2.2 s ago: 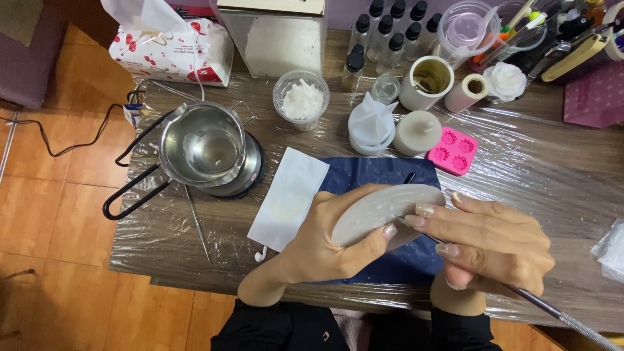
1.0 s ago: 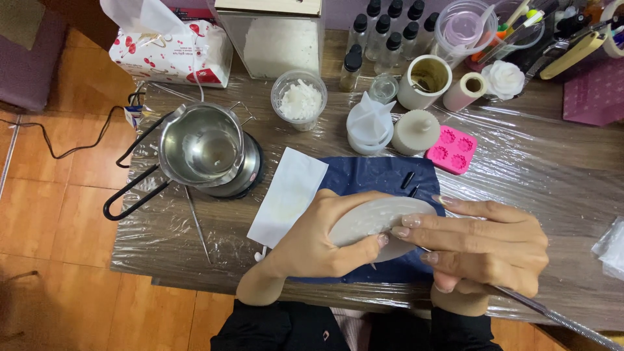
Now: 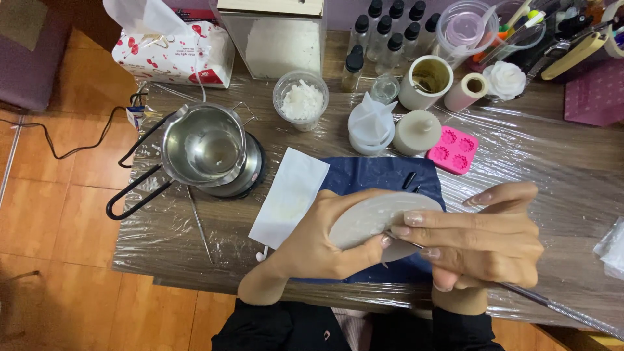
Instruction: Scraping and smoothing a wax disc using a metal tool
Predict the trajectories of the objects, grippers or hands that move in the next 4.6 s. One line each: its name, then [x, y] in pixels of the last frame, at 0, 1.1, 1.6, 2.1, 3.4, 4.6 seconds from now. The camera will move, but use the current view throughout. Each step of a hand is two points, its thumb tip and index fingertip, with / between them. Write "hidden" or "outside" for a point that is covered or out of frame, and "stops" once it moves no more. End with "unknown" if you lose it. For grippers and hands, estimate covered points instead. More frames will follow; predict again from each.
white wax disc: [384, 224] [387, 206] [387, 205] [389, 204] [392, 211] [396, 216]
metal spatula tool: [517, 290] [506, 288] [515, 286] [512, 288] [535, 289] [550, 272]
left hand: [384, 240]/[396, 202] [387, 222]/[405, 179] [387, 221]/[405, 179] [386, 219]/[399, 189] [389, 228]/[396, 196] [398, 234]/[411, 193]
right hand: [447, 284]/[410, 250] [453, 275]/[447, 250] [465, 278]/[442, 250] [454, 274]/[435, 241] [476, 272]/[449, 245] [474, 266]/[443, 258]

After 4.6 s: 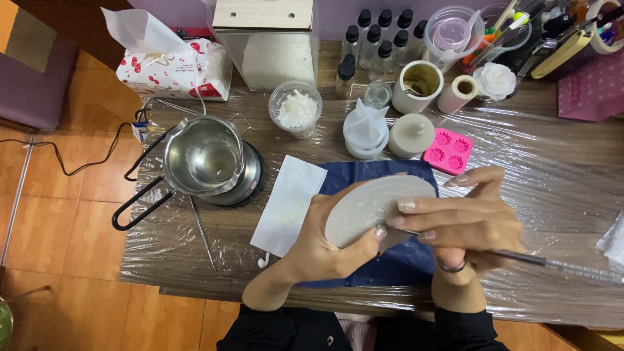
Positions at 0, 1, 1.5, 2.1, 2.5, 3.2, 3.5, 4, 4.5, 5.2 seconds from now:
white wax disc: [380, 213] [361, 210] [364, 218] [373, 206] [367, 208] [348, 197] [331, 199] [306, 208] [292, 213] [299, 216]
metal spatula tool: [522, 257] [488, 283] [490, 292] [510, 295] [460, 294] [457, 279] [446, 273] [403, 293] [395, 291] [389, 293]
left hand: [383, 229]/[394, 190] [372, 230]/[373, 176] [373, 237]/[381, 186] [374, 227]/[370, 180] [353, 218]/[347, 187] [280, 191]/[343, 162] [275, 191]/[348, 144] [250, 212]/[320, 161] [242, 216]/[310, 159] [248, 220]/[313, 171]
right hand: [450, 254]/[426, 250] [431, 283]/[418, 252] [432, 289]/[412, 259] [473, 301]/[456, 270] [428, 287]/[423, 267] [402, 260]/[397, 238] [404, 250]/[387, 230] [346, 261]/[354, 253] [339, 263]/[345, 255] [343, 263]/[345, 258]

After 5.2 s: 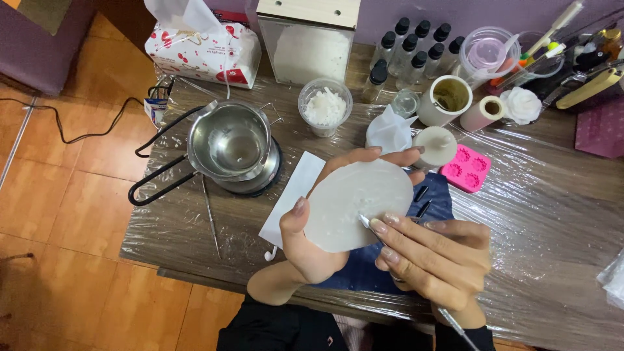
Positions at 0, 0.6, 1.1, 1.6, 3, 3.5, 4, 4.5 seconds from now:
white wax disc: [358, 205] [344, 201] [357, 207] [365, 206] [357, 213] [350, 206] [354, 201] [351, 200]
metal spatula tool: [429, 293] [431, 290] [454, 294] [471, 280] [458, 282] [436, 265] [425, 265] [403, 267]
left hand: [305, 202]/[375, 161] [291, 208]/[354, 157] [312, 198]/[394, 165] [325, 200]/[409, 160] [302, 209]/[384, 169] [296, 216]/[361, 166] [298, 209]/[358, 156] [293, 214]/[341, 157]
right hand: [382, 258]/[384, 254] [383, 261]/[382, 254] [398, 262]/[401, 260] [443, 284]/[412, 251] [408, 268]/[395, 254] [401, 243]/[400, 245] [394, 260]/[389, 244] [375, 251]/[374, 241]

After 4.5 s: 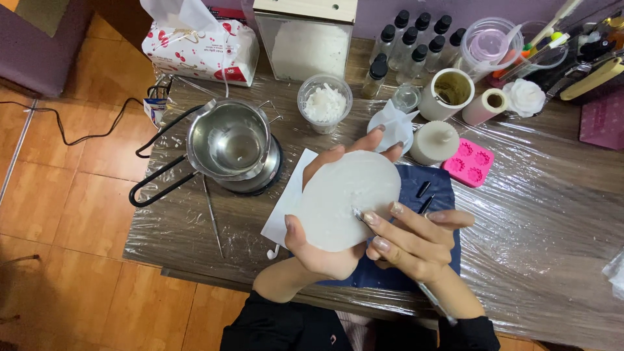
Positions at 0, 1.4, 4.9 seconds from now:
white wax disc: [350, 201] [376, 205] [372, 212]
metal spatula tool: [405, 266] [478, 282] [482, 281]
left hand: [291, 216]/[339, 157] [321, 205]/[398, 159] [319, 218]/[402, 160]
right hand: [376, 250]/[375, 241] [420, 254]/[416, 248] [434, 269]/[419, 258]

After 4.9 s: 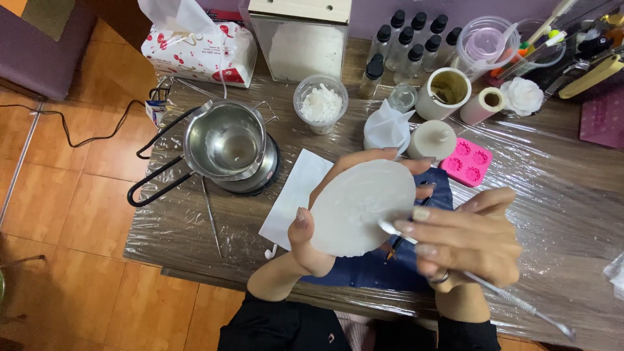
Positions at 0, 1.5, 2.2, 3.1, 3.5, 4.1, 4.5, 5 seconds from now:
white wax disc: [362, 208] [369, 221] [356, 216] [358, 207] [359, 200] [348, 203] [352, 205] [351, 212]
metal spatula tool: [474, 277] [474, 284] [432, 278] [424, 284] [439, 279] [418, 287] [407, 287] [408, 288]
left hand: [308, 213]/[393, 157] [335, 207]/[426, 184] [296, 224]/[385, 164] [304, 262]/[319, 179] [291, 203]/[347, 154] [295, 234]/[332, 167] [309, 247]/[316, 180] [314, 258]/[308, 200]
right hand: [427, 266]/[413, 255] [413, 269]/[392, 256] [397, 268]/[388, 262] [388, 264]/[387, 256] [389, 253]/[386, 250] [380, 264]/[381, 253] [381, 267]/[380, 258] [381, 269]/[378, 259]

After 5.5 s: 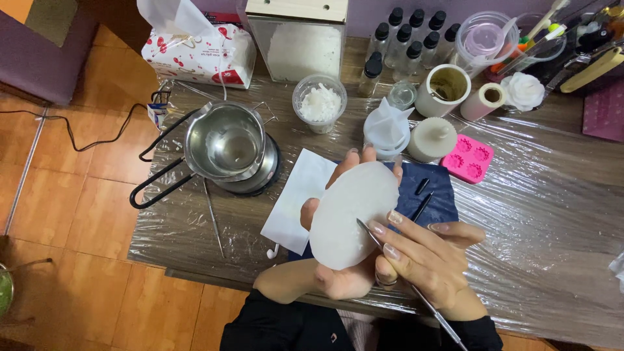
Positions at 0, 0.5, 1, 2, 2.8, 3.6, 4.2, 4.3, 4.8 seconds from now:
white wax disc: [354, 215] [340, 206] [343, 214] [358, 216] [351, 210] [379, 186] [381, 178] [380, 177] [374, 172]
metal spatula tool: [414, 289] [444, 291] [430, 291] [442, 296] [448, 291] [462, 240] [483, 229] [472, 232] [461, 218]
left hand: [315, 269]/[312, 209] [278, 233]/[313, 165] [283, 249]/[322, 177] [292, 223]/[356, 172] [294, 224]/[349, 170] [399, 230]/[378, 129] [407, 201]/[373, 129] [408, 204]/[376, 127] [403, 187]/[375, 128]
right hand: [384, 265]/[377, 251] [406, 275]/[397, 267] [395, 282]/[382, 260] [411, 260]/[383, 258] [401, 267]/[395, 258] [417, 235]/[406, 227] [428, 229]/[420, 215] [418, 231]/[412, 218] [408, 218]/[404, 208]

